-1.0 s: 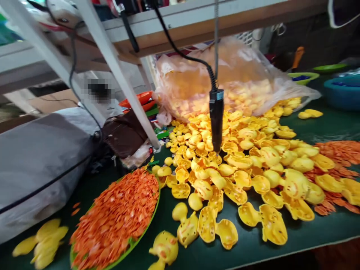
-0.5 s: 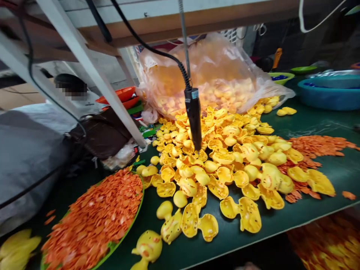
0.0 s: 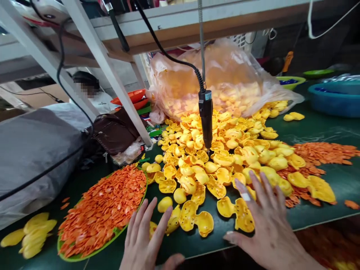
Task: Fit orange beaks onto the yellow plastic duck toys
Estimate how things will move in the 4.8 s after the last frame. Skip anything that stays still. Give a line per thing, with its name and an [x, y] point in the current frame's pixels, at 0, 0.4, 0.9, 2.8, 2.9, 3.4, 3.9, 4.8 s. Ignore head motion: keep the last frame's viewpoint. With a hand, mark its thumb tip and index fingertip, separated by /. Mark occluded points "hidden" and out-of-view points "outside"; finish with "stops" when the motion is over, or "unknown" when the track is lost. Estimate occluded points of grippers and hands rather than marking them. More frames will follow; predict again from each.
yellow duck shell: [237, 212] [219, 193] [225, 193] [235, 191] [235, 191] [237, 198] [238, 211] [242, 212]
yellow duck shell: [171, 215] [173, 199] [169, 202] stops
yellow duck shell: [152, 229] [160, 176] [152, 201] hidden hidden hidden hidden hidden
right hand: [229, 223]/[237, 181] [211, 206]/[217, 169] [215, 205]/[221, 167] [335, 236]/[324, 221] [315, 222]/[307, 210] [285, 203]/[281, 203] [274, 210]/[265, 206] [255, 210]/[253, 211]

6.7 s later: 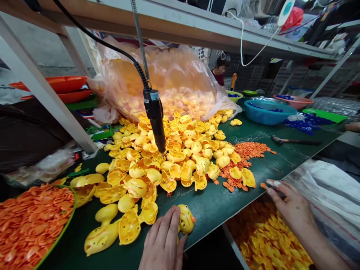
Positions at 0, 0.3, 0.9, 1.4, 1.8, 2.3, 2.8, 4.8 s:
yellow duck shell: [184, 221] [185, 221] [185, 222] [180, 230] [177, 229] [172, 227] [178, 228] [172, 235]
small orange beak: [263, 185] [262, 182] [250, 190] [236, 199] [221, 209] [190, 240] [191, 231] hidden
left hand: [183, 239]/[181, 209] [184, 240]/[181, 210] [183, 238]/[181, 209] [180, 251]/[172, 218] [177, 254]/[172, 227] [185, 249]/[192, 242] [182, 246]/[178, 222] [183, 249]/[173, 218]
right hand: [269, 186]/[267, 182] [262, 184]/[261, 182] [240, 190]/[236, 188] [238, 188]/[237, 186] [223, 211]/[222, 205] [194, 246]/[190, 234] [197, 234]/[194, 231] unknown

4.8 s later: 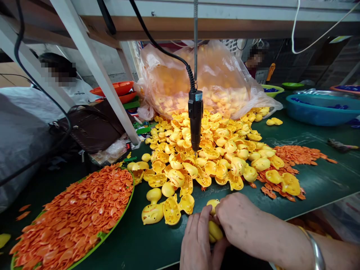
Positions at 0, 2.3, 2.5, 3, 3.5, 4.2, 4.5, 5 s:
yellow duck shell: [177, 208] [183, 201] [190, 207] [197, 217] [199, 219] [217, 220] [218, 214] [218, 215]
small orange beak: hidden hidden hidden hidden [223, 206] [235, 208] [235, 215] [231, 217]
left hand: [221, 237]/[212, 207] [193, 212]/[191, 194] [196, 221]/[202, 204] [201, 243]/[210, 237] [206, 241]/[202, 212] [204, 223]/[203, 205] [213, 230]/[214, 210] [214, 233]/[216, 209]

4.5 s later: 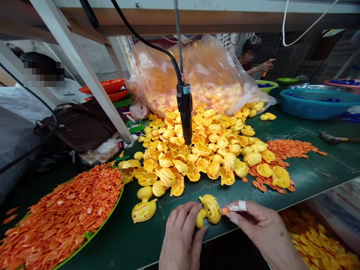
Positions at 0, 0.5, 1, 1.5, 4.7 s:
yellow duck shell: [209, 210] [207, 211] [209, 211] [208, 206] [198, 204]
small orange beak: [224, 211] [219, 213] [220, 213] hidden [210, 209]
left hand: [202, 226]/[203, 206] [204, 229]/[205, 205] [204, 230]/[207, 207] [204, 227]/[210, 208] [148, 183]/[143, 188]
right hand: [228, 212]/[225, 209] [223, 212]/[219, 215] [226, 213]/[229, 220] [221, 214]/[227, 224] unknown

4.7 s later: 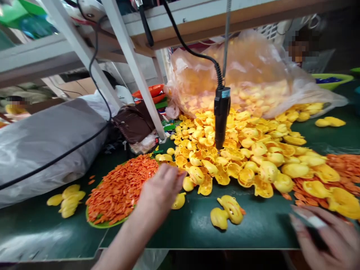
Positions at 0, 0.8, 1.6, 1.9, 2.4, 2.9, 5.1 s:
yellow duck shell: [228, 211] [228, 211] [230, 206] [220, 217] [223, 225] [223, 230] hidden
black electric screwdriver: [222, 116] [222, 116] [222, 116] [222, 116] [222, 116] [222, 116] [214, 23]
small orange beak: [243, 212] hidden [240, 210] [232, 221] hidden hidden hidden
left hand: [184, 174]/[178, 177] [297, 204]/[296, 194] [217, 224]/[222, 207] [212, 236]/[213, 218] [228, 247]/[219, 217] [230, 251]/[223, 223] [212, 5]/[207, 31]

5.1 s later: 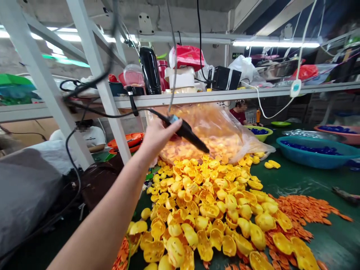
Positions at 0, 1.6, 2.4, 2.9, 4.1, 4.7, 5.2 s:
left hand: [185, 122]/[183, 128] [217, 180]/[215, 174] outside outside outside outside outside

